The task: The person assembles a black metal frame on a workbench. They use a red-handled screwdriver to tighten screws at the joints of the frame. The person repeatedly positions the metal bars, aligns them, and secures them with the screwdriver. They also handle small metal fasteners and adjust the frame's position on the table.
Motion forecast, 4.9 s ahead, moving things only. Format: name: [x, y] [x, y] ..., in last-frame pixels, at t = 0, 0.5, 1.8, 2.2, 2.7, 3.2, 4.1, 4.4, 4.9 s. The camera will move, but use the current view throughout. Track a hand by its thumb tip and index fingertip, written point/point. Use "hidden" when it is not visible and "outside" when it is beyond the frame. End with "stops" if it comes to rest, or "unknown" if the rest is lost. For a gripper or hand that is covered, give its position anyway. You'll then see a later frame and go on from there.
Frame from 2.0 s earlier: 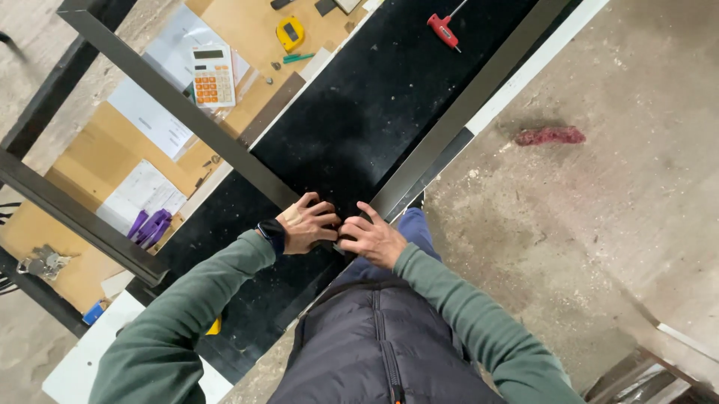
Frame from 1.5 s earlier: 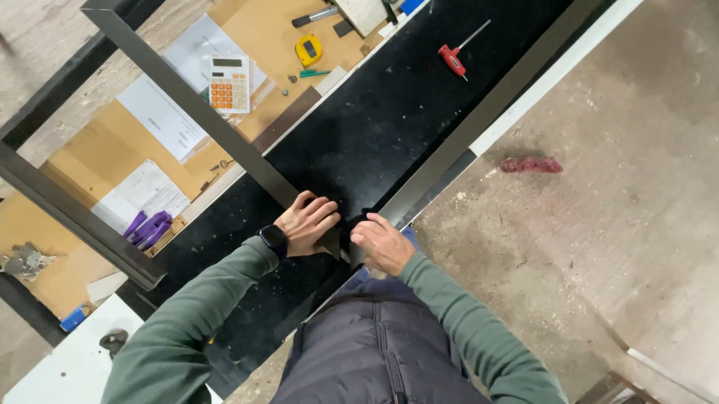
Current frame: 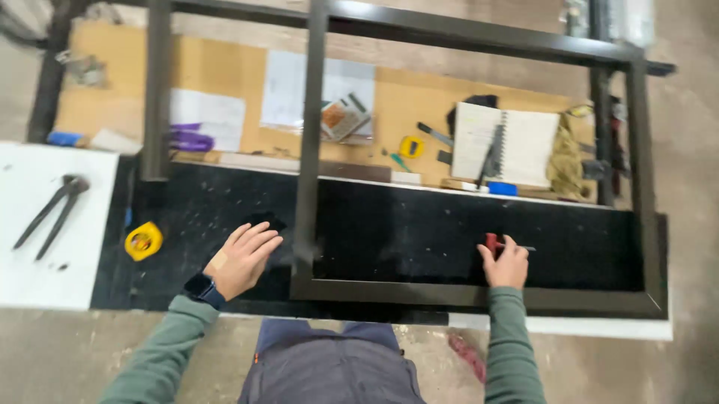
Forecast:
black rectangular metal frame: [472, 297] [472, 297] [350, 116] [345, 121] [341, 121] [417, 342] [527, 323] [542, 321] [562, 318]
red T-handle screwdriver: [493, 245] [303, 317] [321, 297] [316, 291] [312, 295] [301, 326] [561, 384] [555, 366] [584, 361]
left hand: [266, 269]/[285, 251] [292, 317]/[296, 301] [311, 321]/[303, 317] [305, 313]/[298, 309] [300, 308]/[293, 308] [307, 345]/[306, 324] [580, 232]/[555, 205] [570, 228]/[560, 197] [566, 225]/[570, 196]
right hand: [477, 249]/[499, 238] [314, 333]/[303, 309] [324, 216]/[336, 191] [323, 213]/[336, 188] [321, 209]/[336, 184] [324, 345]/[322, 305] [573, 378]/[569, 370] [560, 360]/[553, 352] [580, 358]/[571, 347]

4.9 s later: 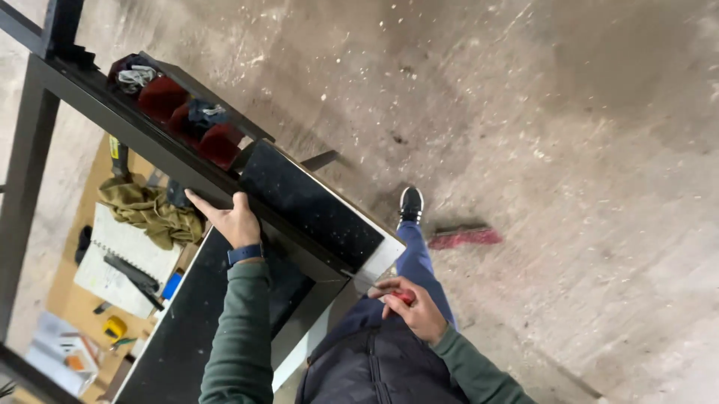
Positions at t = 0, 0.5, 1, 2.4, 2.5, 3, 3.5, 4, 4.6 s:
black rectangular metal frame: [298, 325] [305, 326] [303, 324] [364, 399] [360, 401] [356, 397] [353, 397] [352, 382] [363, 371]
red T-handle screwdriver: [400, 295] [392, 289] [392, 281] [390, 348] [390, 347] [395, 341] [390, 343] [396, 345] [439, 351]
left hand: [238, 197]/[188, 191] [240, 201]/[204, 183] [238, 201]/[217, 182] [393, 292]/[388, 275] [391, 291]/[386, 273] [386, 290]/[381, 272] [388, 294]/[382, 277] [390, 292]/[383, 275] [385, 297]/[390, 264]
right hand: [388, 300]/[381, 289] [378, 285]/[372, 286] [375, 281]/[369, 283] [399, 328]/[386, 321] [399, 329]/[385, 321] [386, 327]/[376, 321] [389, 344]/[399, 327] [417, 344]/[401, 318] [423, 341]/[422, 321]

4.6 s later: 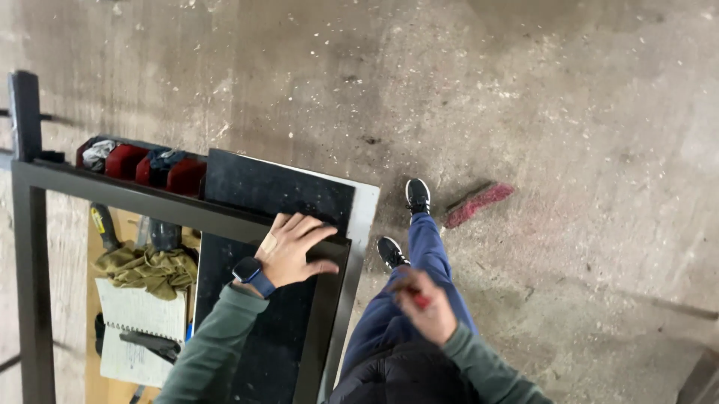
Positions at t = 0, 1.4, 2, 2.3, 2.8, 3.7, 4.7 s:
black rectangular metal frame: [318, 337] [333, 376] [336, 368] [345, 349] [346, 345] [350, 363] [259, 193]
red T-handle screwdriver: [419, 299] [408, 234] [446, 230] [412, 276] [346, 225] [429, 182] [352, 201]
left hand: [334, 262]/[330, 229] [321, 252]/[304, 225] [319, 258]/[303, 224] [327, 248]/[314, 226] [333, 234]/[324, 225] [321, 206]/[318, 198] [291, 209]/[295, 207]
right hand: [401, 294]/[394, 275] [389, 240]/[381, 243] [428, 249]/[414, 234] [403, 279]/[395, 269] [378, 241]/[378, 241] [429, 232]/[422, 232] [356, 246]/[352, 257]

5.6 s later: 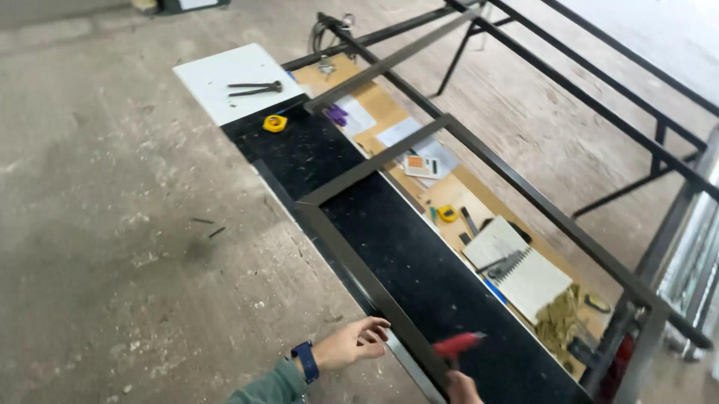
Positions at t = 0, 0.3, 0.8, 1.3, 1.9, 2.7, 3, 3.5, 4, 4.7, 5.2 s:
black rectangular metal frame: [376, 297] [376, 297] [412, 192] [452, 228] [455, 240] [451, 255] [447, 247] [431, 238] [423, 240] [407, 229] [407, 228]
red T-handle screwdriver: [334, 372] [253, 325] [186, 275] [250, 353] [241, 376] outside [279, 400] [272, 384] [301, 390] [239, 346] [259, 361]
left hand: [381, 344]/[386, 329] [261, 329]/[272, 333] [193, 266]/[200, 257] [248, 357]/[260, 337] [248, 373]/[253, 357] outside/[280, 371] [279, 389]/[275, 364] [263, 364]/[277, 379] [302, 372]/[302, 399] [238, 349]/[242, 342] [263, 353]/[264, 341]

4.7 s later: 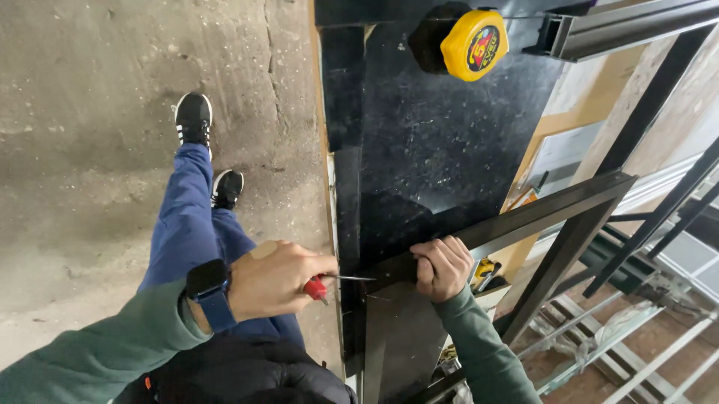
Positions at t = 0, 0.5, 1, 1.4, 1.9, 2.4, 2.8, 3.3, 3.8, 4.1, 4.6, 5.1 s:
black rectangular metal frame: [511, 227] [529, 227] [517, 219] [490, 217] [489, 200] [489, 190] [496, 199] [491, 185] [515, 186] [467, 392] outside outside
red T-handle screwdriver: [318, 287] [318, 312] [327, 289] [382, 358] [384, 346] [330, 332] [297, 274] [312, 237] [372, 234] [424, 215] outside outside
left hand: [315, 291]/[324, 283] [326, 302]/[336, 288] [325, 289]/[348, 272] [388, 357]/[395, 353] [387, 337]/[383, 322] [352, 310]/[377, 296] [314, 263]/[324, 249] [332, 239]/[340, 222] [412, 237]/[402, 211] [411, 378]/[427, 338] unknown
right hand: [421, 253]/[419, 250] [426, 256]/[423, 254] [424, 243]/[423, 243] [403, 280]/[397, 245] [410, 253]/[398, 234] [406, 254]/[395, 232] [407, 263]/[392, 234] [406, 273]/[393, 216] [412, 248]/[410, 241] [443, 259]/[429, 255] outside outside

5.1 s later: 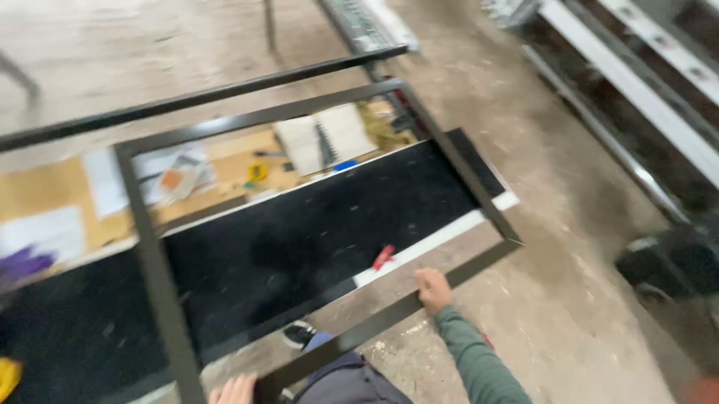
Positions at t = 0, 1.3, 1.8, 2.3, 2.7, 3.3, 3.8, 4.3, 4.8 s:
black rectangular metal frame: [388, 318] [386, 268] [385, 253] [386, 252] [393, 256] [396, 261] [398, 264] [406, 269] [401, 265]
red T-handle screwdriver: [384, 257] [332, 391] [315, 371] [315, 371] [310, 375] [314, 372] [309, 373] [307, 370] [307, 363]
right hand: [416, 273]/[416, 273] [318, 392]/[313, 379] [302, 375]/[298, 363] [304, 373]/[299, 365] [299, 375]/[295, 366] [298, 374]/[297, 364] [296, 375]/[292, 365] [296, 372]/[292, 362] [293, 367]/[298, 353]

